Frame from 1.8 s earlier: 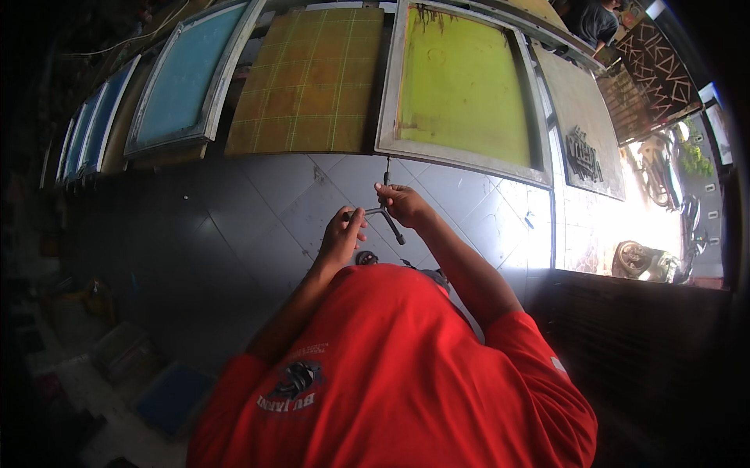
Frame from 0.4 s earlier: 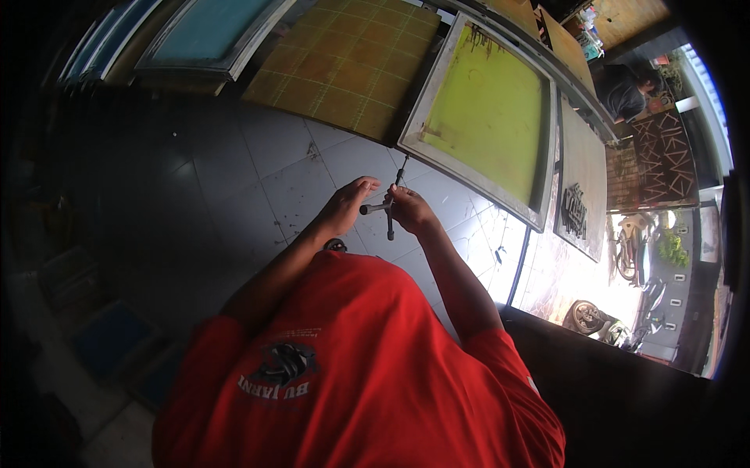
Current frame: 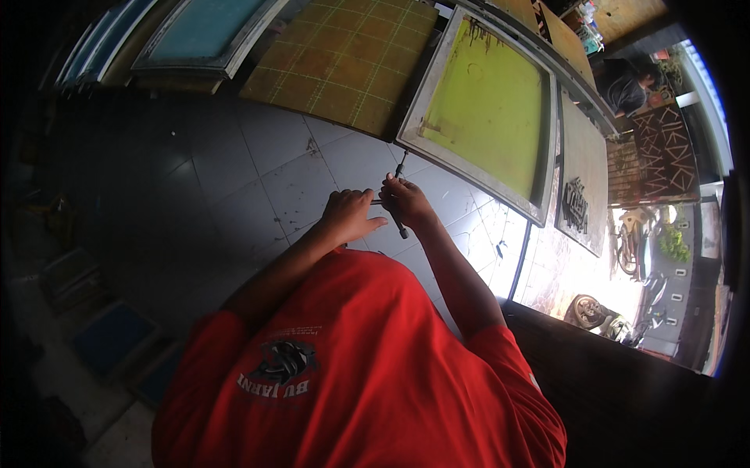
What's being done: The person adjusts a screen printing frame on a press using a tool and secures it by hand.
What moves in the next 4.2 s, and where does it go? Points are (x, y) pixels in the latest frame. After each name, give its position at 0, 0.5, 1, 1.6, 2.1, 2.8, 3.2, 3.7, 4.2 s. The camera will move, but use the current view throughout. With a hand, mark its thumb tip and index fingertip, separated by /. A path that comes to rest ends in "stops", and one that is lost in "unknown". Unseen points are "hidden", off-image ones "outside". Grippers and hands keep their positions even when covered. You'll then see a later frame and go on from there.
left hand: (385, 223)/(367, 200) (390, 188)/(400, 207) (398, 216)/(379, 212) (387, 199)/(393, 215) (382, 217)/(383, 210) (390, 211)/(390, 210) (388, 206)/(386, 204) (391, 210)/(385, 210) (393, 200)/(391, 208)
right hand: (391, 177)/(386, 186) (398, 183)/(392, 190) (403, 168)/(395, 169) (398, 162)/(394, 168) (401, 162)/(393, 164) (390, 170)/(386, 168) (393, 167)/(388, 177) (393, 169)/(390, 182) (394, 167)/(388, 175)

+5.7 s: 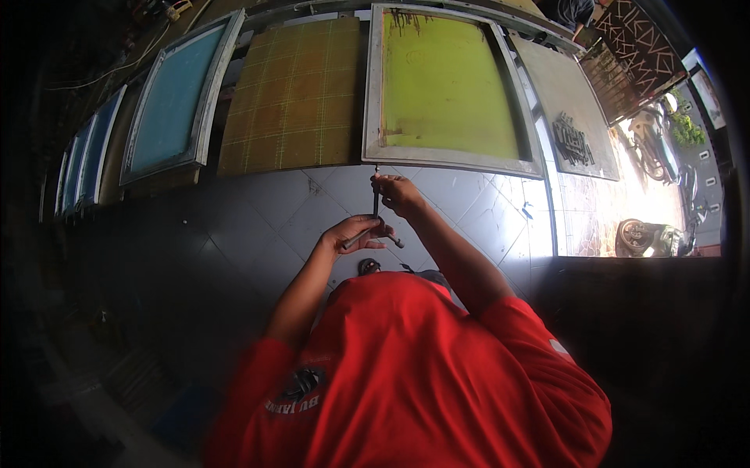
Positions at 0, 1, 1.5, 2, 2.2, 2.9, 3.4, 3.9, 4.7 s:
Y-shaped socket wrench: (375, 225) (305, 283) (294, 303) (301, 300) (302, 304) stops
left hand: (380, 219)/(383, 228) (309, 275)/(312, 285) (305, 302)/(306, 312) (307, 294)/(308, 303) (309, 301)/(310, 309) stops

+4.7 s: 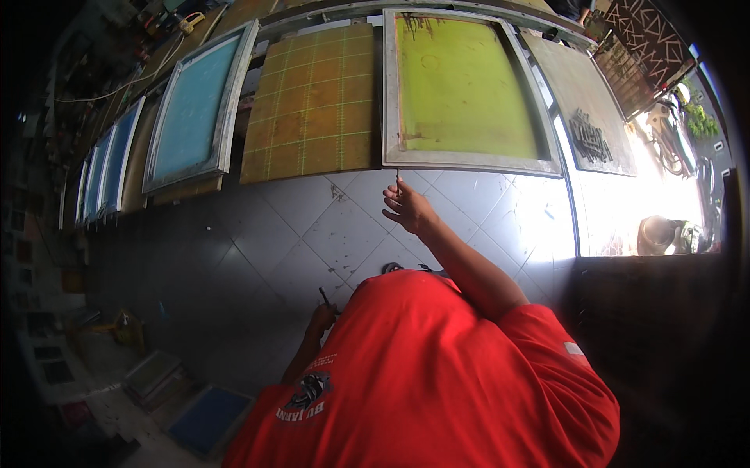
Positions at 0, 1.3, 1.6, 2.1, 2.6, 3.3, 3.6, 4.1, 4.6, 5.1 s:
Y-shaped socket wrench: (329, 307) (328, 298) (381, 261) (356, 272) (517, 209) (609, 140) (608, 138) (606, 139) hidden hidden
long metal bolt: (398, 178) (414, 213) (417, 211) (600, 157) (584, 147) hidden hidden hidden hidden hidden
yellow-green mesh screen frame: (464, 89) (464, 89) (464, 89) (464, 89) (464, 89) (464, 89) (464, 89) (461, 91) (430, 73) (214, 91)
left hand: (335, 305)/(335, 312) (336, 293)/(334, 297) (382, 266)/(375, 268) (359, 276)/(353, 284) (505, 216)/(505, 227) (518, 208)/(507, 193) (429, 193)/(409, 187) (400, 133)/(372, 139) (339, 130)/(320, 145) (151, 167)/(158, 173)
right hand: (398, 182)/(393, 189) (418, 222)/(415, 229) (424, 222)/(425, 222) (600, 158)/(599, 158) (590, 153)/(589, 148) (607, 149)/(604, 155) (595, 149)/(600, 142) (541, 145)/(552, 148) (537, 155)/(544, 163) (302, 131)/(311, 116)

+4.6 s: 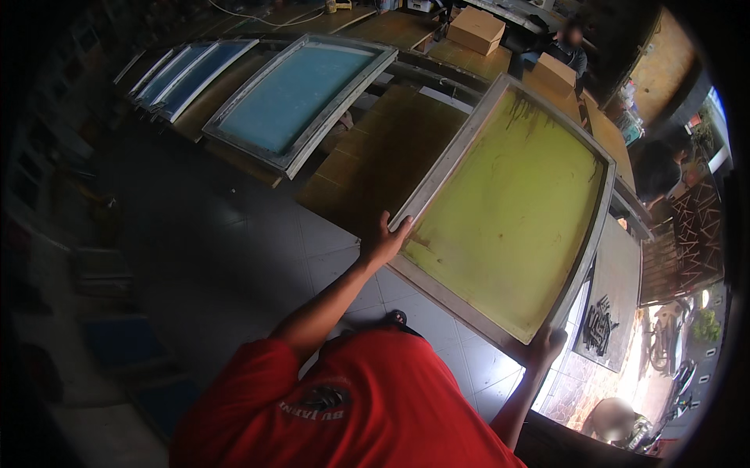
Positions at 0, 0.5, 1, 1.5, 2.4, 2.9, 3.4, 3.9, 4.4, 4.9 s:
yellow-green mesh screen frame: (510, 213) (326, 104) (301, 94) (294, 96) (291, 90) (305, 90) stops
left hand: (409, 218)/(382, 214) (224, 121)/(226, 129) (215, 109)/(216, 114) (223, 107)/(215, 109) (235, 98)/(227, 89) (308, 307)/(314, 303) (427, 393)/(428, 384) (402, 435)/(404, 425) (370, 445)/(375, 436) (352, 464)/(363, 464)
right hand: (548, 324)/(550, 333) (377, 196)/(392, 186) (310, 154)/(326, 146) (292, 151)/(317, 149) (304, 282)/(317, 283) (268, 464)/(271, 463) (249, 456)/(246, 452) outside outside outside

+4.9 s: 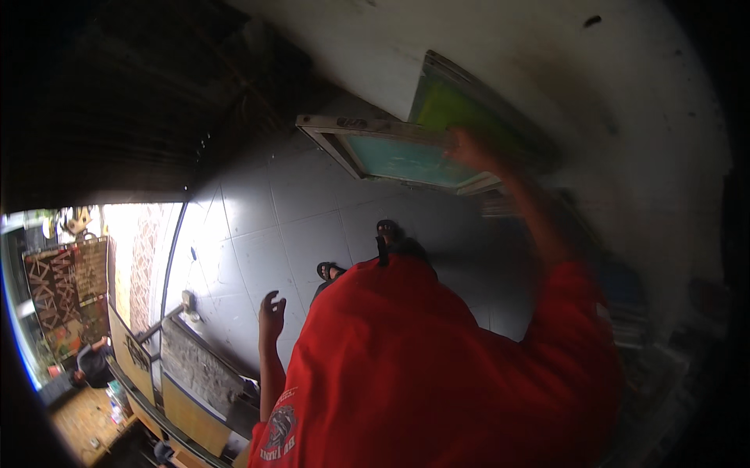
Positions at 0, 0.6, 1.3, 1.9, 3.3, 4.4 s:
teal mesh screen frame with yellow stains: (404, 157) (195, 299) (200, 412) (207, 409) (200, 411) (200, 411)
left hand: (283, 299)/(276, 292) (245, 353)/(234, 353) (256, 453)/(261, 439) (245, 445)/(261, 441) (251, 444)/(257, 451) (246, 406)/(253, 432)
right hand: (446, 154)/(450, 137) (123, 316)/(105, 317) (162, 327)/(168, 325) (163, 365)/(163, 353) (144, 355)/(141, 352) (138, 331)/(140, 331)

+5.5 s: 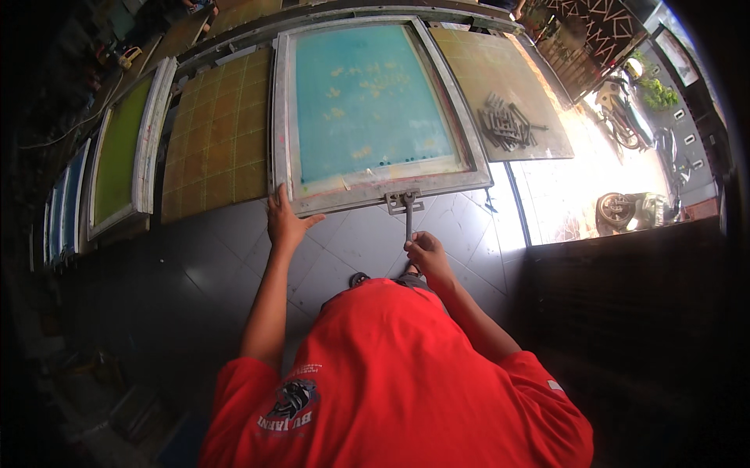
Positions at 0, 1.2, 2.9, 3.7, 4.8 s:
flat steel spanner: (409, 220) (402, 238) (407, 218) (394, 216) (380, 205)
left hand: (322, 218)/(282, 183) (380, 222)/(373, 239) unknown
right hand: (407, 242)/(409, 241) (438, 239)/(428, 235) (408, 227)/(403, 226) (390, 223)/(387, 226) (377, 205)/(370, 207)

